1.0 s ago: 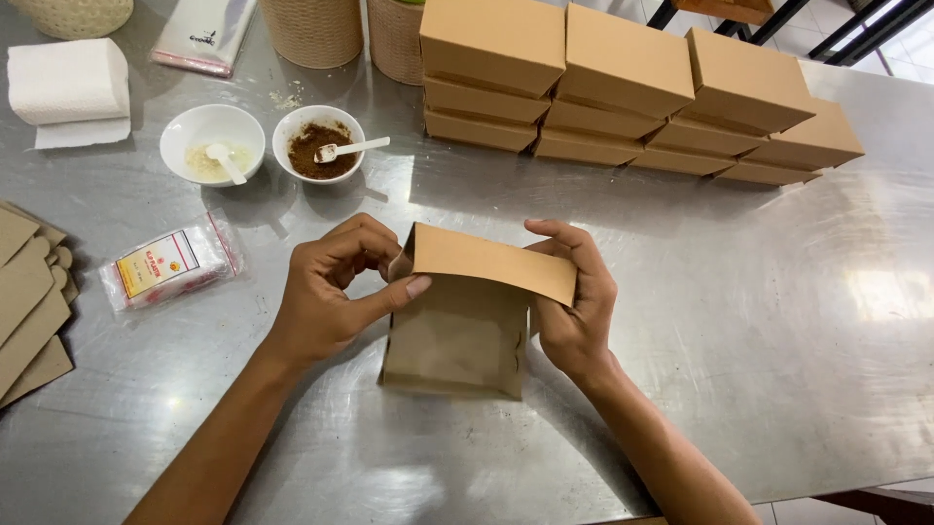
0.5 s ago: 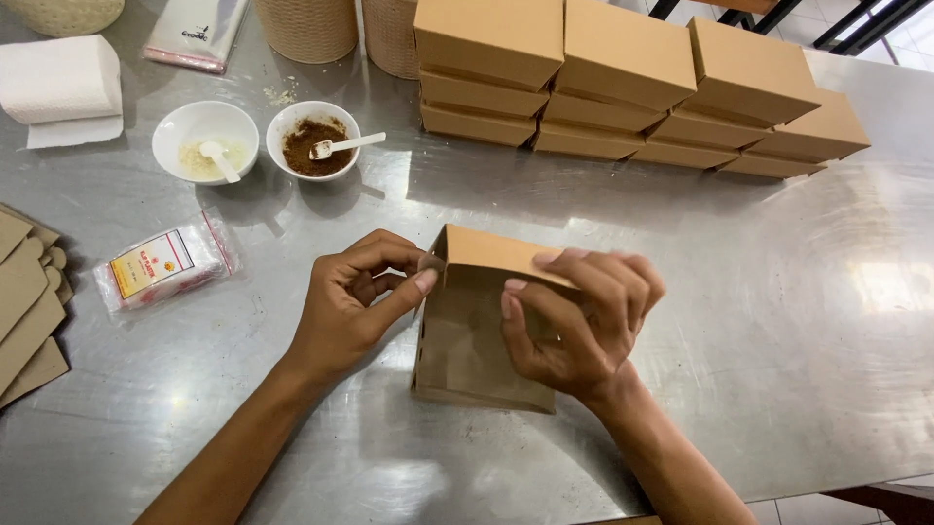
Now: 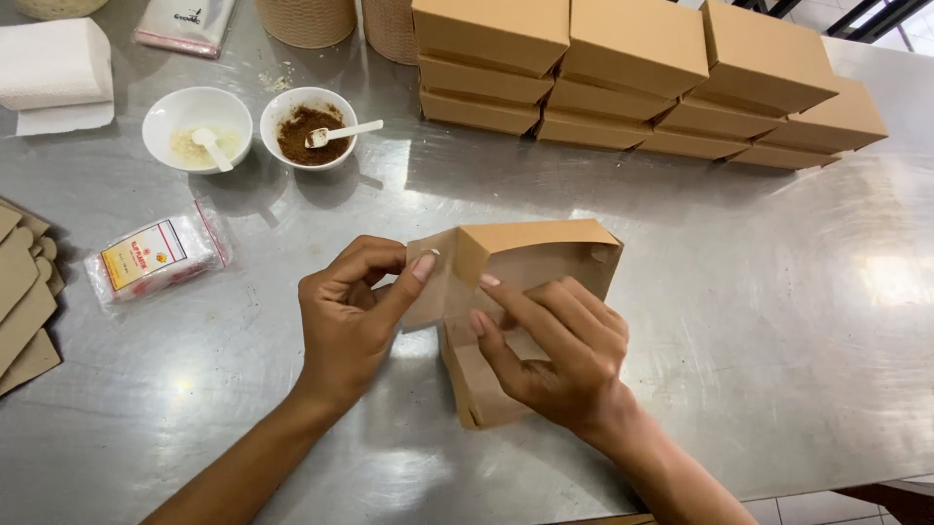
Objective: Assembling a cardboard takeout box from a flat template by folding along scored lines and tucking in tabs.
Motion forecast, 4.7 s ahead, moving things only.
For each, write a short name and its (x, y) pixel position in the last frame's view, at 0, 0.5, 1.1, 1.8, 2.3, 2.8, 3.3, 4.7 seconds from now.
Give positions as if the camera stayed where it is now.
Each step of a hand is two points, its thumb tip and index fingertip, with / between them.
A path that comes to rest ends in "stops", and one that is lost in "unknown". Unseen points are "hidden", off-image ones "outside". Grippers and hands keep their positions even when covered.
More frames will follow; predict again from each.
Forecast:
brown cardboard takeout box: (504, 309) (524, 314) (536, 307) (543, 309) (494, 295) (412, 278) (420, 286) (440, 205)
left hand: (426, 266)/(423, 269) (448, 291)/(454, 268) (460, 293)/(459, 268) (468, 304)/(465, 278) (423, 262)/(416, 252) (328, 209)/(316, 219) (352, 199)/(356, 180) outside
right hand: (479, 305)/(485, 283) (490, 286)/(487, 281) (468, 293)/(479, 289) (473, 305)/(476, 284) (451, 333)/(452, 269) (416, 372)/(401, 367) (431, 375)/(413, 375) (457, 286)/(442, 231)

